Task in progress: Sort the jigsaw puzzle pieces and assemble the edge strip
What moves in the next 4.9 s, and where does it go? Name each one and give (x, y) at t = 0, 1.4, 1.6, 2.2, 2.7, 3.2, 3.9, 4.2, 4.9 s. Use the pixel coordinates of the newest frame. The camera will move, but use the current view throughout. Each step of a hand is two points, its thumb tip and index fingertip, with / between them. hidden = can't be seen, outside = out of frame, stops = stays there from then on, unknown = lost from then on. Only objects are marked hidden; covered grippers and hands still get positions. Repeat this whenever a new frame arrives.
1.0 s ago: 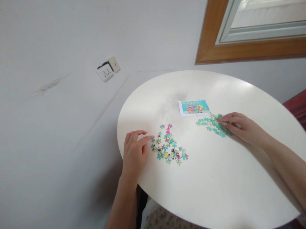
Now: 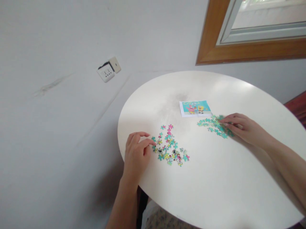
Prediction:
left hand: (146, 144)/(155, 144) (167, 148)/(170, 137) (165, 148)/(169, 134) (167, 142)/(175, 134) (188, 124)/(197, 119) (186, 124)/(193, 122) (193, 131)/(198, 123) (192, 132)/(199, 126) (192, 132)/(198, 126)
right hand: (226, 124)/(219, 124) (226, 124)/(218, 123) (226, 124)/(217, 122) (230, 119)/(222, 116) (230, 121)/(221, 116) (227, 121)/(217, 117) (220, 123)/(212, 121) (217, 124)/(210, 121) (204, 126)/(203, 122)

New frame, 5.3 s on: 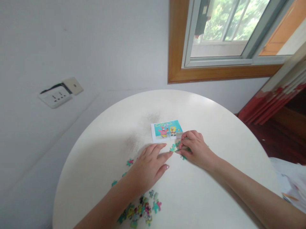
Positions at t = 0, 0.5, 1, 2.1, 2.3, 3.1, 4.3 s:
small teal jigsaw piece: hidden hidden (176, 159) (177, 160) (177, 160) (152, 134) (151, 127)
left hand: (166, 165)/(172, 154) (173, 162)/(178, 151) (175, 162)/(177, 156) (174, 164)/(176, 159) (175, 163)/(177, 163) (154, 135)/(152, 133) (153, 127)/(150, 129)
right hand: (179, 151)/(179, 149) (184, 152)/(180, 151) (182, 157)/(178, 158) (182, 161)/(178, 159) (181, 161)/(178, 160) (187, 147)/(183, 147) (187, 148)/(182, 146)

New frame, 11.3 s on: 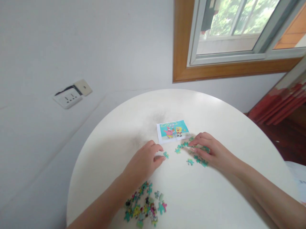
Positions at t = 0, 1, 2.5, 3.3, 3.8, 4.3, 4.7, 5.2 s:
left hand: (162, 157)/(163, 152) (156, 152)/(160, 148) (158, 155)/(163, 151) (164, 157)/(166, 150) stops
right hand: (194, 149)/(189, 148) (197, 146)/(191, 145) (199, 142)/(192, 143) (198, 144)/(191, 143) (183, 152)/(177, 148) (185, 151)/(177, 151) (180, 154)/(178, 149) (179, 152)/(178, 151)

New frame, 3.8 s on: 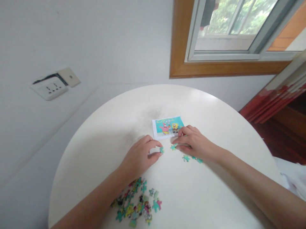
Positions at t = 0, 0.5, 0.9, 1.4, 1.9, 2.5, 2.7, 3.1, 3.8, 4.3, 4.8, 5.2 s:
teal and yellow-green jigsaw piece: (174, 148) (175, 150) (172, 148) (170, 148) (167, 149) stops
right hand: (179, 148)/(173, 145) (181, 148)/(172, 147) (175, 150)/(174, 146) (175, 149)/(173, 148) (171, 150)/(170, 148) (170, 151)/(167, 147) (170, 152)/(168, 148) (169, 152)/(167, 148) (169, 151)/(166, 148) (170, 151)/(166, 148) (170, 151)/(166, 152) (171, 152)/(166, 154)

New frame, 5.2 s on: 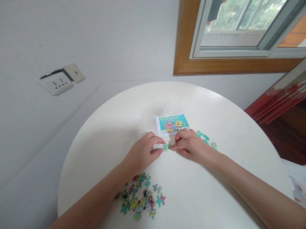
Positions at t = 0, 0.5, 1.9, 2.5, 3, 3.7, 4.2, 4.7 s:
right hand: (175, 149)/(170, 151) (176, 149)/(169, 151) (188, 136)/(180, 136) (187, 136)/(179, 137) (182, 147)/(171, 148) (191, 135)/(183, 135) (197, 135)/(191, 134) (196, 135)/(190, 134)

